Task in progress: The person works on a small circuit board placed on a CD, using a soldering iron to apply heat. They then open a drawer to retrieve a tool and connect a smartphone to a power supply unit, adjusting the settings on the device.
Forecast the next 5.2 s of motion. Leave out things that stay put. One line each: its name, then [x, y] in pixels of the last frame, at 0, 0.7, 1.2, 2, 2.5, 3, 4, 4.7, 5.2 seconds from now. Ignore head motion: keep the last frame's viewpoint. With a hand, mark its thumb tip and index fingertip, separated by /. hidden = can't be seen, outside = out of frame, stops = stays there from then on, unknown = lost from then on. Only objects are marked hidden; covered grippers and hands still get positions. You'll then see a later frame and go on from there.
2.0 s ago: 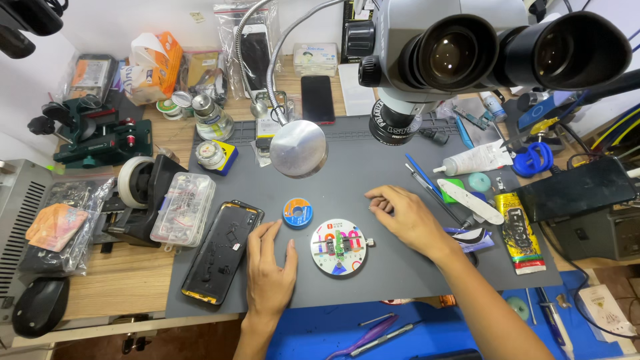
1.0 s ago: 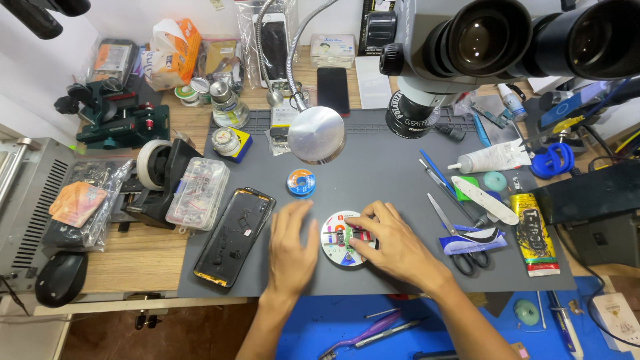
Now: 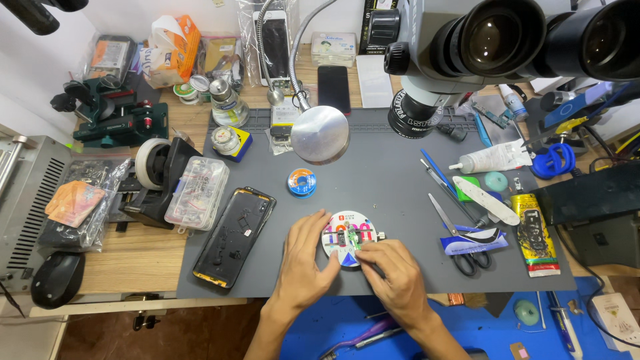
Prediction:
round colorful circuit board holder: [348, 238] [350, 253] stops
small green circuit board: [353, 239] [362, 248] [365, 243] [353, 268] [356, 249] [357, 244] [355, 244] stops
left hand: [336, 258]/[331, 222] [352, 289]/[337, 228] [376, 276]/[328, 224] [347, 270]/[346, 263] [343, 252]/[346, 245] [342, 254]/[345, 249] [334, 214]/[343, 208] [369, 212]/[341, 213] [360, 212]/[344, 220]
right hand: [362, 264]/[360, 259] [377, 268]/[377, 265] [384, 261]/[382, 258] [356, 295]/[356, 289] [368, 261]/[366, 249] [371, 255]/[367, 242] stops

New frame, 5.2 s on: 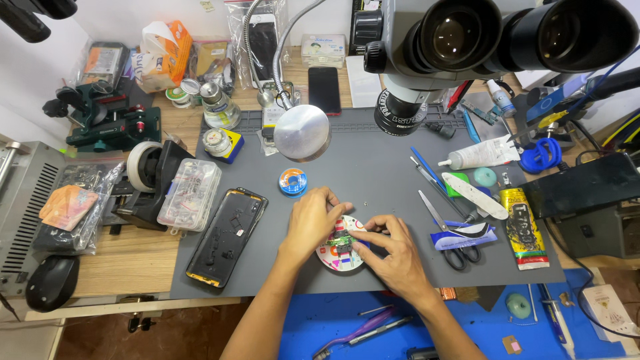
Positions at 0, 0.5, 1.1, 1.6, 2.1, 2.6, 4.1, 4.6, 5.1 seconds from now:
left hand: [350, 209]/[335, 217] [347, 211]/[335, 217] [341, 212]/[341, 216] [328, 207]/[334, 204] [299, 243]/[308, 231] [315, 256]/[318, 242] [365, 291]/[321, 212] [365, 291]/[326, 216] [348, 282]/[339, 235]
right hand: [356, 251]/[352, 238] [360, 248]/[353, 237] [359, 251]/[355, 239] [357, 230]/[353, 224] [355, 227]/[346, 223] [350, 225]/[353, 224] [400, 264]/[389, 250] [378, 236]/[366, 220] [381, 252]/[373, 240]

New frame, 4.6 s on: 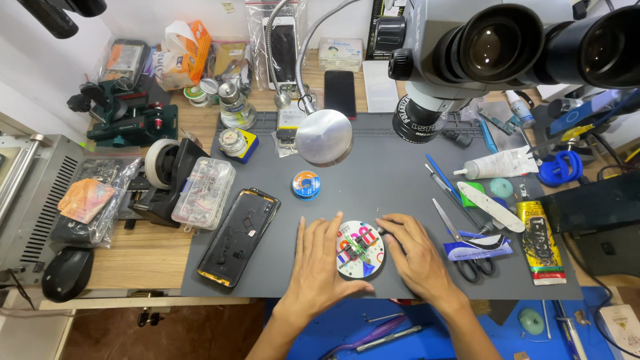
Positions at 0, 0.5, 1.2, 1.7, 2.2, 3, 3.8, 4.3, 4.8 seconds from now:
left hand: [376, 297]/[340, 220] [360, 288]/[352, 240] [352, 272]/[354, 240] [356, 275]/[356, 240] [356, 277]/[356, 243] [355, 277]/[355, 243] [356, 277]/[355, 244] [357, 277]/[354, 242] [359, 298]/[345, 235]
right hand: [391, 243]/[379, 226] [394, 259]/[386, 246] [392, 262]/[389, 254] [392, 263]/[389, 255] [394, 258]/[384, 247] [393, 260]/[387, 247] [393, 259]/[386, 254] [393, 259]/[387, 254] [388, 269]/[383, 243]

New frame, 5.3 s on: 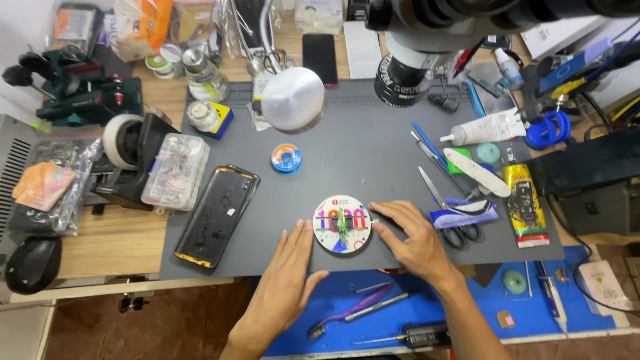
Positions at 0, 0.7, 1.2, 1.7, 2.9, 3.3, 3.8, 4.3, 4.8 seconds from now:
blue and silver desoldering pump: [551, 295] [551, 295] [551, 295] [551, 295] [551, 295] [551, 295] [551, 295] [556, 290] [558, 306]
white tool drawer: [128, 287] [128, 287] [128, 287] [128, 287] [128, 287] [150, 289] [176, 291] [203, 293] [132, 299]
left hand: [329, 278]/[313, 232] [309, 333]/[322, 317] [300, 324]/[293, 335] [296, 299]/[300, 283] [252, 287]/[251, 286] [277, 267]/[276, 270] [278, 258]/[277, 263] [255, 291]/[256, 299] [298, 271]/[296, 257]
right hand: [378, 231]/[373, 211] outside/[412, 330] [454, 332]/[450, 300] [443, 296]/[438, 282] [364, 320]/[390, 326] [357, 333]/[377, 337] [376, 319]/[397, 322] [545, 285]/[544, 292] [550, 319]/[545, 294]

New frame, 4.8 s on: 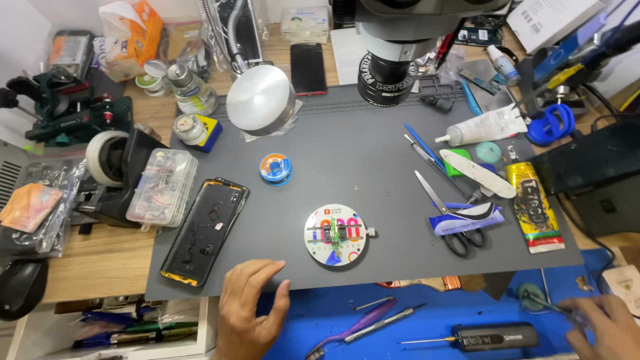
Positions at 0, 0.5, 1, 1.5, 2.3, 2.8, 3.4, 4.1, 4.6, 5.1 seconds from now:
blue and silver desoldering pump: [580, 318] [479, 268] [378, 228] [376, 233] [380, 235] [382, 231] [381, 227] [377, 226] [380, 228] [384, 232]
left hand: [285, 289]/[282, 273] [317, 271]/[308, 240] [322, 272]/[306, 235] stops
right hand: [571, 333]/[563, 306] [587, 253]/[507, 295] [428, 214]/[398, 249] [419, 227]/[395, 256] [423, 229]/[399, 258] [425, 225]/[402, 252] [427, 219]/[401, 247] [420, 215]/[399, 245] [424, 218]/[401, 246] [427, 223]/[402, 250]

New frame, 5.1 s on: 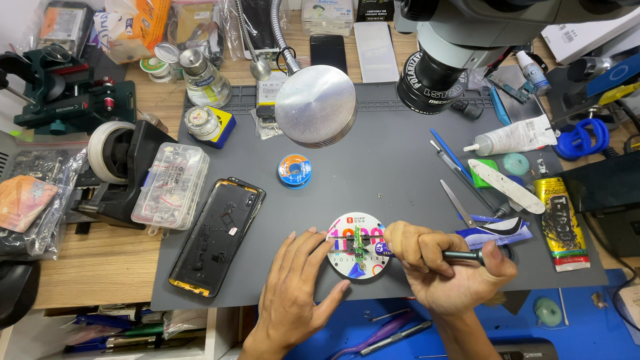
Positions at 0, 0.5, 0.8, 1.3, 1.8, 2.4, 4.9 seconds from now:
blue and silver desoldering pump: [430, 253] [431, 254] [431, 253] [407, 348] [466, 327] [488, 326] hidden
left hand: [347, 286]/[333, 246] [347, 285]/[333, 245] [347, 286]/[333, 246] [342, 286]/[331, 248] [331, 279]/[325, 247] [324, 267]/[319, 241] [318, 324]/[320, 308]
right hand: [491, 250]/[450, 273] [491, 251]/[450, 273] [492, 251]/[452, 274] outside [451, 355]/[449, 329] [493, 262]/[506, 232] unknown

